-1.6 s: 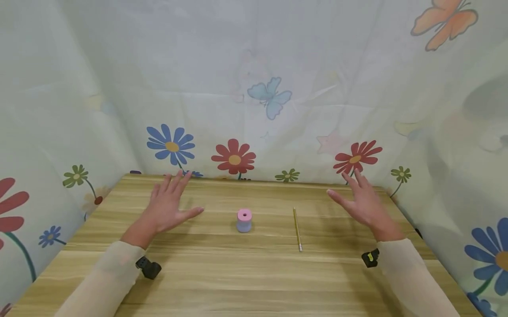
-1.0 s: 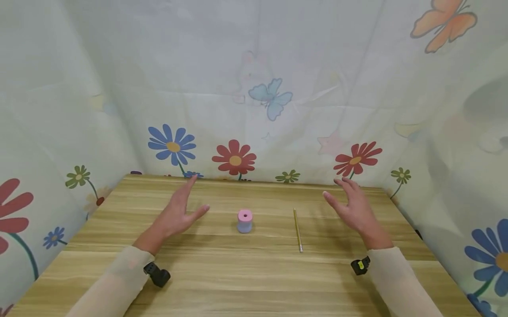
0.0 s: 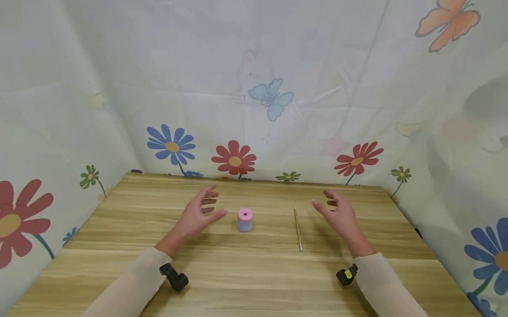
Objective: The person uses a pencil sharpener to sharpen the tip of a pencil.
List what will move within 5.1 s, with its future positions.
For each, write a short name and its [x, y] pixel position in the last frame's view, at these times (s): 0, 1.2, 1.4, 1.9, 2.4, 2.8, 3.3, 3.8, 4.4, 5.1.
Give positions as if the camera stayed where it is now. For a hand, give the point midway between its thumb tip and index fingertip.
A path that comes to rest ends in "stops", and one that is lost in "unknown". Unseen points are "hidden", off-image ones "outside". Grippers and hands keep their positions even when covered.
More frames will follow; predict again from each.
left hand: [217, 197] [236, 208] [238, 209] [240, 210] [242, 210] [244, 211] [244, 213] stops
right hand: [312, 195] [295, 207] [293, 210] [290, 216] [291, 222] stops

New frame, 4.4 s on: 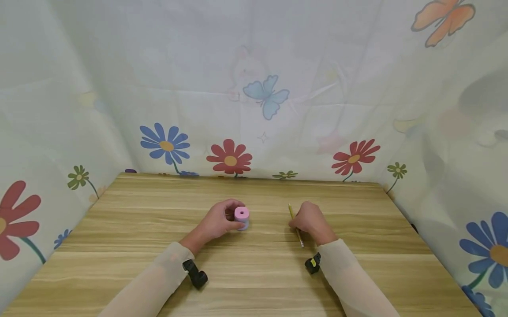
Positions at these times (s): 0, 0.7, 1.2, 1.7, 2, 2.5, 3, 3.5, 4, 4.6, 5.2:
pink and lavender pencil sharpener: [241, 217] [240, 217] [237, 215] [234, 213] [232, 213] [228, 212] [226, 213] [226, 211] [225, 211] [227, 211] [232, 211]
yellow pencil: [296, 225] [296, 226] [297, 226] [299, 224] [298, 222] [298, 219] [297, 217] [296, 215] [293, 215] [289, 213] [284, 213]
left hand: [241, 215] [240, 215] [237, 214] [234, 212] [233, 211] [230, 211] [229, 211] [230, 210] [230, 209] [232, 211] [238, 211]
right hand: [289, 224] [289, 225] [288, 225] [290, 221] [290, 220] [290, 218] [292, 219] [291, 217] [288, 218] [285, 214] [280, 214]

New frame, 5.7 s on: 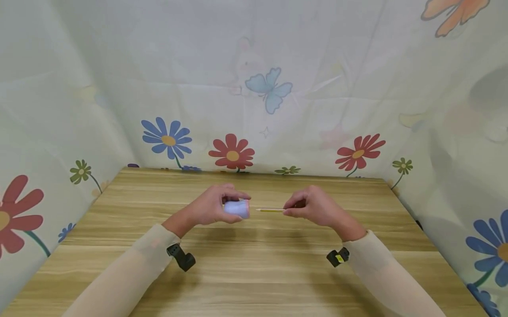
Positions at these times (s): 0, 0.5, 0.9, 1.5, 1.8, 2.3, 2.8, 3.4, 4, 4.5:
yellow pencil: [283, 210] [279, 210] [276, 210] [272, 211] [269, 211] [267, 212] [266, 211] [264, 211] [264, 210] [263, 217]
left hand: [242, 208] [243, 208] [243, 207] [245, 209] [246, 210] [247, 211] [247, 211] [245, 211] [245, 210] [248, 217]
right hand: [278, 211] [275, 212] [273, 211] [269, 212] [267, 212] [264, 213] [263, 213] [260, 215] [260, 214] [263, 222]

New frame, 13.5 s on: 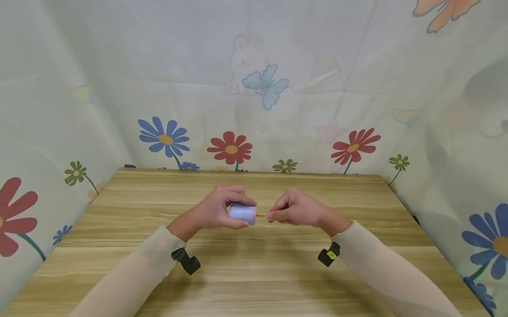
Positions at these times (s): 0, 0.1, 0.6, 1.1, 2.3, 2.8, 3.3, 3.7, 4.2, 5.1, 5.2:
pink and lavender pencil sharpener: [243, 214] [244, 213] [244, 206] [243, 202] [243, 205] [243, 206] [246, 207] [245, 205] [245, 209] [241, 205] [241, 207]
yellow pencil: [264, 214] [265, 214] [265, 207] [267, 203] [267, 204] [266, 207] [269, 208] [269, 205] [267, 210] [264, 205] [263, 207]
left hand: [248, 215] [248, 214] [250, 207] [248, 201] [250, 205] [250, 208] [251, 209] [251, 206] [251, 211] [248, 206] [248, 207]
right hand: [263, 219] [264, 218] [264, 211] [266, 206] [267, 209] [268, 214] [266, 214] [267, 211] [268, 218] [266, 211] [267, 213]

